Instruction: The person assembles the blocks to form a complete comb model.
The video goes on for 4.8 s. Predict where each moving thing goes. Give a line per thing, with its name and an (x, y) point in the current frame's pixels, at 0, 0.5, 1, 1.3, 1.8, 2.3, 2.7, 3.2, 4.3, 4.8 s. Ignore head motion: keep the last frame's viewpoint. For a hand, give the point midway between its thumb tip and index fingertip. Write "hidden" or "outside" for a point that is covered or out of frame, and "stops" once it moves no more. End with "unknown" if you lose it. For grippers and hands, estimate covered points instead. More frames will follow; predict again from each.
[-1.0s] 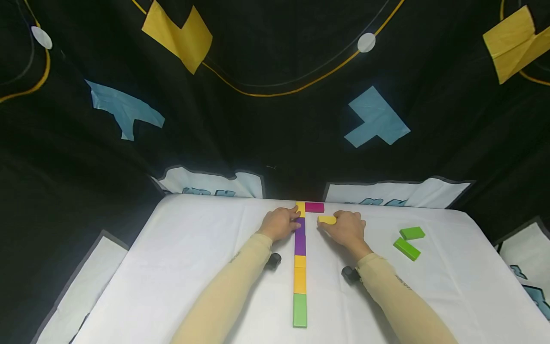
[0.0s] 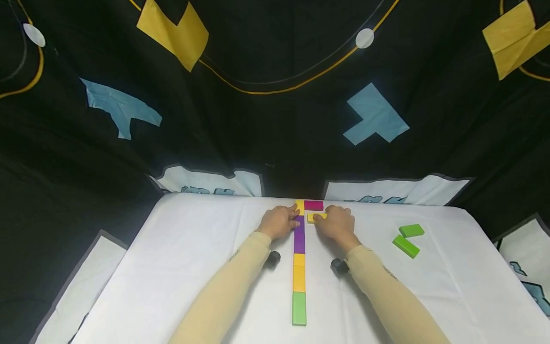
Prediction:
right hand: (314, 215) (317, 216) (316, 215) (316, 214) (321, 213) (351, 216) (374, 226) (391, 234) (401, 241) (399, 244)

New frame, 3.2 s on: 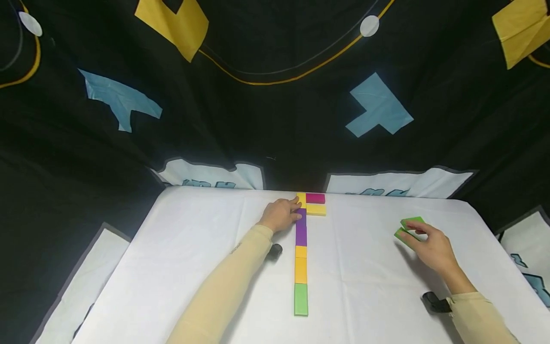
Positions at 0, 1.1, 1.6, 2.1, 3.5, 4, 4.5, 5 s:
green block: (407, 238) (407, 237) (406, 236) (401, 234) (351, 225) (336, 224) (325, 223) (318, 223)
right hand: (393, 227) (403, 235) (401, 238) (395, 234) (345, 224) (330, 224) (319, 223) (313, 224)

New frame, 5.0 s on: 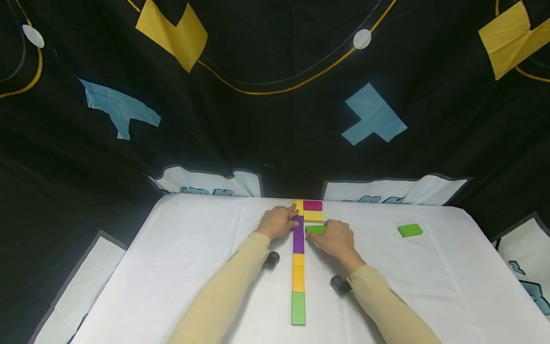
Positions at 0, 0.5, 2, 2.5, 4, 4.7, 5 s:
right hand: (310, 230) (312, 226) (317, 226) (340, 217) (399, 219) (403, 228) (405, 231)

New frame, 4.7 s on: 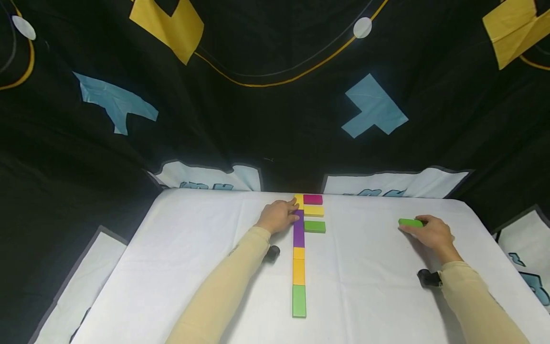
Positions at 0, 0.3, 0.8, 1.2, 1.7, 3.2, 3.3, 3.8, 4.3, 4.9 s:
green block: (411, 224) (411, 224) (412, 223) (407, 224) (398, 222) (355, 234) (353, 234) (339, 239) (328, 242) (320, 245)
right hand: (403, 222) (405, 224) (407, 224) (401, 222) (391, 221) (348, 233) (345, 234) (332, 238) (321, 242) (313, 245)

